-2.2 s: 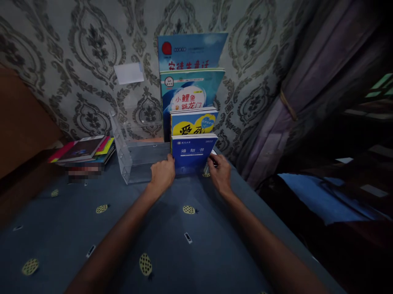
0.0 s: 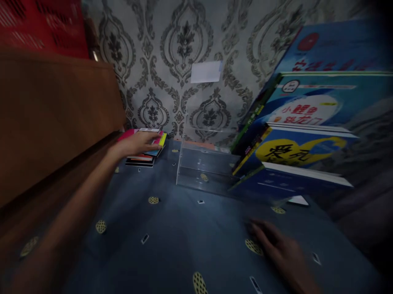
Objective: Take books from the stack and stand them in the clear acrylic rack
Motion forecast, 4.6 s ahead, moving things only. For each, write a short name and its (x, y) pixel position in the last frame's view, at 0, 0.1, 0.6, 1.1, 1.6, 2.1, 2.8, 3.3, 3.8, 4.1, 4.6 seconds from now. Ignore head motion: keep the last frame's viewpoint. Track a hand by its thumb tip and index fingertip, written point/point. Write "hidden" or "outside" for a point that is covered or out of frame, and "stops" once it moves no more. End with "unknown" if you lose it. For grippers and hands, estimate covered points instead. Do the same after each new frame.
blue-purple paperback with gold title and dark back cover: (147, 139) (143, 139) (141, 141) (147, 212) (156, 233) (162, 243) (162, 240) (163, 240) (165, 237) (165, 234) (165, 230)
left hand: (155, 159)/(154, 150) (152, 145)/(148, 133) (143, 149)/(146, 141) (148, 245)/(154, 220) (152, 218)/(153, 198) (150, 218)/(158, 209) (162, 217)/(173, 206) (172, 221)/(185, 215) (174, 275)/(189, 255) outside/(193, 259) (171, 284)/(185, 274)
right hand: (251, 226)/(246, 223) (251, 225)/(246, 223) (249, 225)/(244, 222) (247, 228)/(243, 225) (213, 227)/(207, 223) (155, 230)/(151, 211) (183, 225)/(179, 203) (188, 222)/(182, 204) (188, 224)/(183, 206) (186, 220)/(180, 203) (192, 243)/(178, 228)

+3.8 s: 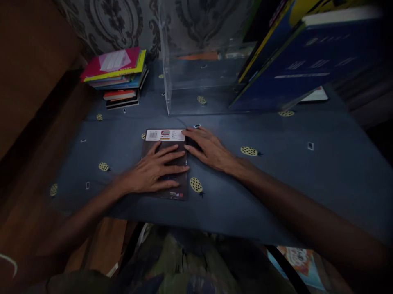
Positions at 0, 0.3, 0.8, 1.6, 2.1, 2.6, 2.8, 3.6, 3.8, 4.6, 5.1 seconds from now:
blue-purple paperback with gold title and dark back cover: (164, 162) (163, 160) (161, 157) (157, 159) (157, 164) (175, 197) (174, 204) (155, 155) (161, 158) (165, 156) (166, 156)
left hand: (176, 184)/(188, 169) (175, 197)/(191, 170) (174, 189)/(186, 181) (143, 197)/(157, 189) (145, 210)/(146, 183) (149, 222)/(163, 210) (147, 230)/(159, 216) (132, 107)/(134, 113) (141, 123)/(141, 122) (136, 134)/(145, 133) (137, 135)/(145, 133)
right hand: (185, 147)/(178, 133) (184, 145)/(175, 131) (189, 160)/(175, 152) (191, 190)/(172, 181) (188, 201)/(174, 186) (205, 238)/(189, 226) (208, 242)/(189, 231) (180, 161)/(182, 155) (181, 161)/(184, 156) (146, 148)/(137, 141) (170, 139)/(162, 131)

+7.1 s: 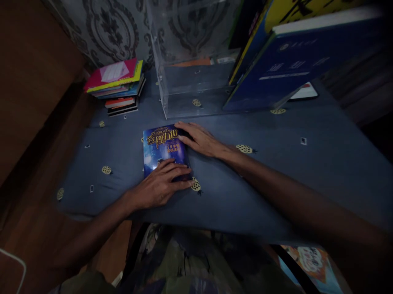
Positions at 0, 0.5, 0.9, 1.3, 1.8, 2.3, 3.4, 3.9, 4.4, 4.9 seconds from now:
blue-purple paperback with gold title and dark back cover: (165, 153) (164, 157) (162, 157) (155, 157) (152, 156) (154, 155) (153, 156) (153, 151) stops
left hand: (177, 184)/(194, 184) (150, 198)/(166, 191) (148, 196)/(157, 188) (142, 169)/(148, 163) (173, 153)/(165, 148) (170, 147)/(165, 149) (166, 147)/(164, 149) (167, 167)/(166, 150) (164, 177)/(166, 167) (163, 177)/(166, 166)
right hand: (178, 138)/(172, 127) (175, 148)/(170, 132) (178, 175)/(170, 157) (171, 196)/(160, 181) (187, 133)/(180, 124) (192, 129)/(188, 114) (178, 136)/(168, 124) (164, 137)/(158, 128) (165, 140)/(160, 131) (170, 161)/(164, 147)

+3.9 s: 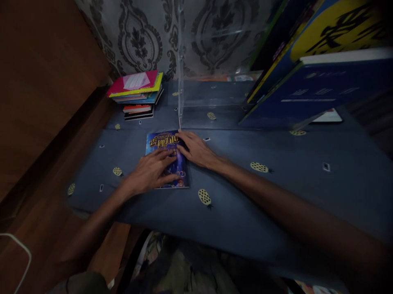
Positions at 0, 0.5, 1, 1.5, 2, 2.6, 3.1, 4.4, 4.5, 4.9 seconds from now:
left hand: (179, 176)/(178, 159) (175, 186)/(178, 176) (174, 187)/(178, 176) (178, 177)/(183, 166) (181, 145)/(184, 136) (156, 142)/(160, 137) (164, 145)/(168, 137) (178, 177)/(187, 168) (176, 181)/(186, 174) (165, 195)/(181, 188)
right hand: (177, 146)/(172, 136) (178, 149)/(174, 139) (182, 171)/(177, 156) (181, 185)/(180, 150) (181, 186)/(177, 156) (183, 185)/(176, 157) (182, 185)/(176, 158) (181, 185)/(180, 149) (181, 185)/(180, 150) (183, 188)/(179, 153)

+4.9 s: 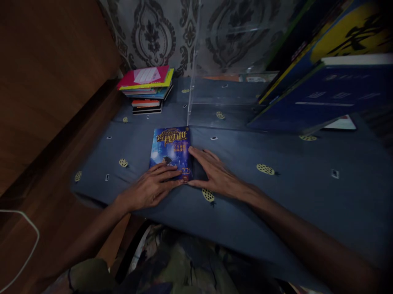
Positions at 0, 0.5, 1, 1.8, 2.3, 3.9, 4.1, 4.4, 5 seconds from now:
blue-purple paperback with gold title and dark back cover: (171, 154) (170, 155) (169, 155) (170, 156) (169, 156) (193, 131) stops
left hand: (170, 188)/(186, 182) (154, 178)/(165, 168) (154, 177)/(162, 171) (156, 177)/(163, 168) (158, 163)/(158, 149) unknown
right hand: (187, 183)/(186, 148) (185, 183)/(178, 162) (148, 159)/(143, 151) (174, 162)/(176, 140) (175, 180)/(177, 152) (211, 146)/(213, 130) stops

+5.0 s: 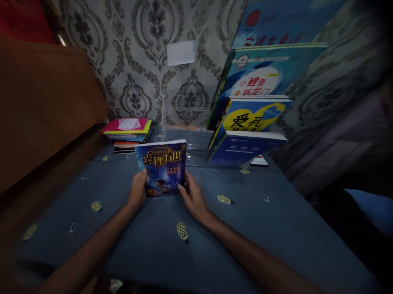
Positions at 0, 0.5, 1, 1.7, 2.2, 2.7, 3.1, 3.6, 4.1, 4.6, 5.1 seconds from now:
blue-purple paperback with gold title and dark back cover: (163, 168) (162, 169) (186, 169) (250, 163) (259, 136) (248, 143) (242, 147) stops
left hand: (147, 167)/(155, 173) (157, 172)/(156, 174) (187, 180)/(177, 174) (222, 169)/(222, 164) (230, 145)/(232, 135) (225, 149)/(222, 143) (220, 148)/(220, 140) (220, 147)/(220, 138) (220, 147)/(220, 137) (221, 147)/(217, 130) (220, 148)/(220, 127)
right hand: (179, 184)/(179, 170) (181, 186)/(180, 170) (206, 185)/(203, 171) (254, 173)/(255, 163) (267, 150)/(268, 139) (258, 157)/(258, 148) (258, 154)/(262, 141) (258, 151)/(255, 141) (259, 152)/(256, 141) (261, 152)/(262, 138) (260, 152)/(259, 138)

